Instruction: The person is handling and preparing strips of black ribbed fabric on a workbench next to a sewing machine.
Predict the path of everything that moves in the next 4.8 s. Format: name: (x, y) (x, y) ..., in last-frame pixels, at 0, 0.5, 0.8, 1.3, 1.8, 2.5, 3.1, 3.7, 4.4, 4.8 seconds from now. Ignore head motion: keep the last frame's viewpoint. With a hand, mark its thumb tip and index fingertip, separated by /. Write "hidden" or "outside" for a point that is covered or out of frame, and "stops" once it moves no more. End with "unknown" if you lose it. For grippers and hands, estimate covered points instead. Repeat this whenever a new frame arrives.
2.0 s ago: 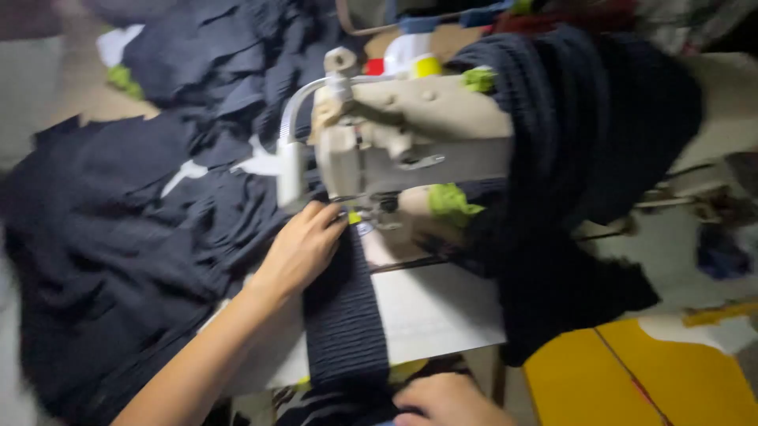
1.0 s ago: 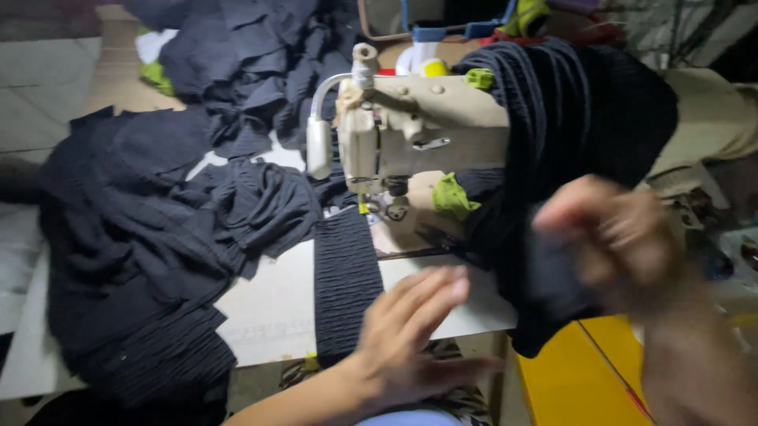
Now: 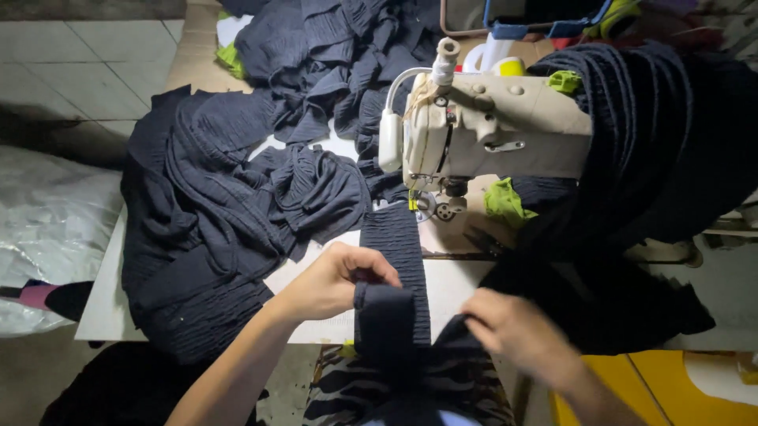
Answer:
wide black ribbed fabric strip: (392, 254) (392, 254) (392, 254) (392, 254) (387, 274) (374, 266) (376, 239) (369, 278) (370, 229) (377, 232)
narrow black ribbed fabric strip: (409, 349) (406, 336) (398, 313) (407, 309) (413, 293) (401, 286) (403, 272) (398, 289) (397, 249) (401, 248)
left hand: (399, 298)/(398, 293) (416, 312)/(382, 309) (402, 236)/(404, 230) (404, 212)/(400, 214) (411, 204)/(409, 178) (397, 196)/(393, 190) (384, 267)/(372, 275) (406, 254)/(412, 221) (400, 284)/(397, 267) (401, 277)/(391, 282)
right hand: (466, 324)/(459, 320) (577, 281)/(581, 264) (396, 374)/(388, 381) (412, 384)/(399, 387) (415, 257)/(414, 224) (414, 271)/(431, 270) (417, 314)/(427, 323) (408, 306)/(414, 269) (400, 318)/(408, 297) (408, 311)/(412, 304)

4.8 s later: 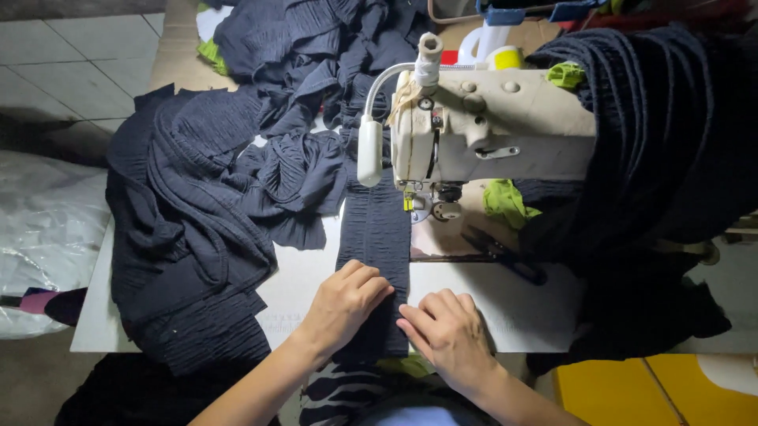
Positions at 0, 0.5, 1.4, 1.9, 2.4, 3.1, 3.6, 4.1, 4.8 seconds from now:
wide black ribbed fabric strip: (358, 248) (357, 239) (356, 283) (352, 271) (355, 273) (362, 271) (356, 261) (361, 265) (371, 201)
narrow black ribbed fabric strip: (392, 254) (393, 243) (392, 281) (384, 278) (385, 280) (392, 278) (386, 264) (393, 264) (397, 224)
left hand: (392, 285)/(382, 290) (397, 283)/(391, 281) (375, 202)/(378, 202) (379, 354)/(386, 346) (373, 366)/(372, 357) (394, 391)/(396, 372) (382, 380)/(377, 380) (386, 368)/(384, 369) (394, 230)/(385, 229)
right hand: (400, 321)/(404, 313) (398, 330)/(402, 287) (411, 288)/(406, 263) (412, 401)/(410, 386) (408, 363)/(408, 364) (409, 383)/(425, 363) (397, 306)/(414, 301) (407, 300)/(415, 312) (410, 268)/(404, 258)

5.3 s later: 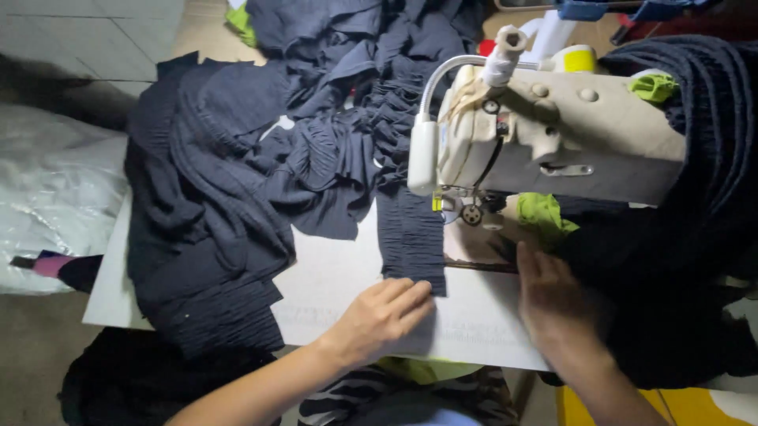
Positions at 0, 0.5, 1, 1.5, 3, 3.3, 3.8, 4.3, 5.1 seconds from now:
wide black ribbed fabric strip: (393, 227) (393, 231) (393, 233) (396, 239) (396, 217) (400, 215) (382, 145) (397, 169) (397, 169)
narrow black ribbed fabric strip: (425, 237) (424, 246) (424, 246) (424, 246) (428, 228) (432, 231) (407, 157) (415, 196) (415, 196)
black thread snips: (527, 258) (454, 273) (401, 299) (528, 275) hidden hidden hidden hidden hidden
loose black ribbed fabric strip: hidden hidden hidden hidden hidden hidden hidden (310, 204) (353, 256)
left hand: (422, 308)/(429, 300) (384, 288)/(375, 285) (374, 307)/(368, 307) (392, 344)/(387, 340) (436, 273)/(433, 267) (430, 264)/(434, 248) (421, 196)/(416, 189) (274, 213)/(266, 210) (358, 361)/(353, 344)
right hand: (545, 289)/(523, 246) (450, 288)/(436, 269) (402, 307)/(400, 285) (524, 296)/(531, 255) (441, 325)/(431, 303) (453, 311)/(437, 286) (445, 243)/(439, 233) (424, 322)/(417, 301) (427, 386)/(428, 374)

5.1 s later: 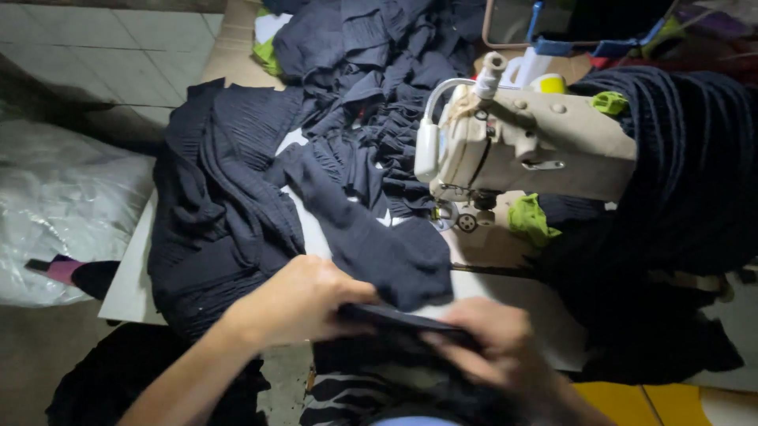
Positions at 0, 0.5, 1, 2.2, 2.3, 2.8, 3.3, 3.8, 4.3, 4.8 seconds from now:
wide black ribbed fabric strip: (403, 322) (436, 341) (441, 316) (410, 288) (417, 290) (439, 288) (443, 296) stops
loose black ribbed fabric strip: (367, 237) (381, 239) (396, 234) hidden hidden hidden hidden hidden hidden hidden
narrow black ribbed fabric strip: hidden hidden hidden hidden hidden (668, 332) (729, 278) outside (567, 278) (414, 309)
left hand: (371, 328)/(367, 312) (434, 298)/(425, 299) (322, 206)/(360, 201) (405, 193)/(404, 179) (399, 201)/(403, 191) (437, 307)/(438, 269) (455, 323)/(454, 298) (454, 318)/(455, 296) (539, 340)/(542, 320) (416, 268)/(419, 257)
right hand: (433, 343)/(434, 333) (457, 384)/(464, 355) (444, 345)/(446, 326) (409, 277)/(418, 239) (410, 284)/(418, 248) (644, 342)/(649, 337) (738, 261)/(754, 247) outside (627, 287)/(629, 269) (419, 416)/(409, 398)

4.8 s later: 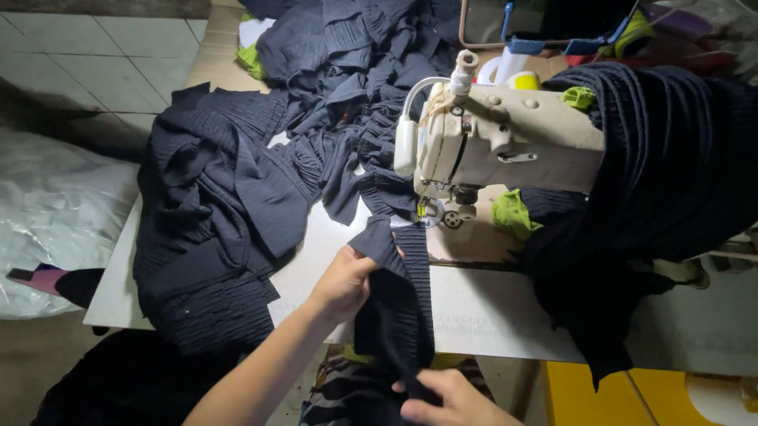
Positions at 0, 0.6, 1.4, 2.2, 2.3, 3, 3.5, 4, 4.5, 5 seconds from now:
wide black ribbed fabric strip: (415, 272) (415, 272) (415, 272) (414, 201) (413, 202) (440, 172) (417, 193) (394, 192) (402, 161) (419, 164)
narrow black ribbed fabric strip: (397, 302) (412, 326) (409, 319) (412, 292) (411, 292) (418, 264) (408, 281) (404, 277) (408, 238) (411, 234)
left hand: (397, 261)/(400, 250) (415, 260)/(414, 242) (411, 230)/(412, 223) (417, 206)/(412, 164) (418, 204)/(412, 163) (415, 270)/(404, 273) (418, 257)/(421, 235) (415, 184)/(412, 171) (419, 262)/(410, 266) (418, 263)/(421, 246)
right hand: (404, 406)/(396, 391) (405, 406)/(396, 389) (399, 400)/(440, 395) (416, 261)/(420, 228) (416, 261)/(420, 230) (423, 311)/(430, 294) (412, 315)/(420, 279) (413, 242)/(424, 212) (419, 314)/(427, 296) (413, 322)/(421, 281)

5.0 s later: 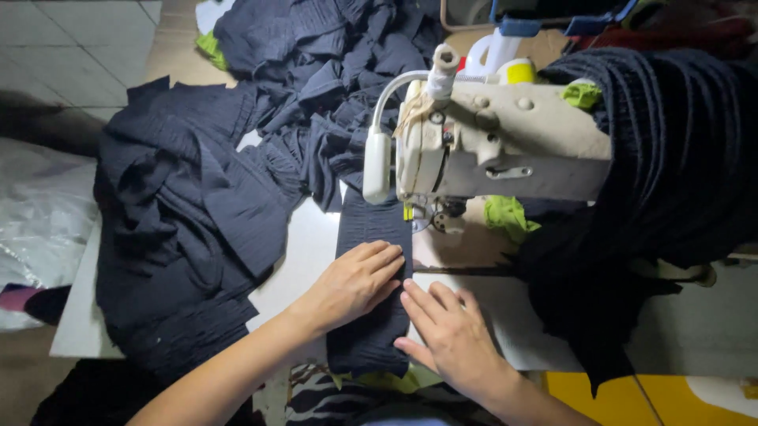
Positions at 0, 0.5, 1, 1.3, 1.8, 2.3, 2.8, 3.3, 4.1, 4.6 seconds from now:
wide black ribbed fabric strip: (353, 243) (349, 290) (350, 277) (354, 282) (358, 293) (352, 293) (340, 289) (352, 252) (353, 245) (352, 236)
narrow black ribbed fabric strip: (391, 246) (386, 289) (387, 281) (391, 290) (397, 303) (391, 303) (374, 298) (388, 266) (389, 253) (388, 244)
left hand: (399, 279)/(402, 260) (397, 188)/(393, 172) (376, 373)/(378, 368) (391, 391)/(390, 373) (392, 425)/(402, 416) outside/(395, 407) (368, 415)/(360, 412) (365, 298)/(360, 297) (370, 286)/(367, 288) (378, 290)/(380, 288)
right hand: (397, 341)/(404, 296) (403, 259)/(402, 218) (401, 402)/(399, 391) (413, 380)/(410, 377) (421, 414)/(418, 401) (411, 416)/(413, 419) (381, 420)/outside (392, 334)/(392, 309) (395, 330)/(397, 302) (394, 326)/(399, 303)

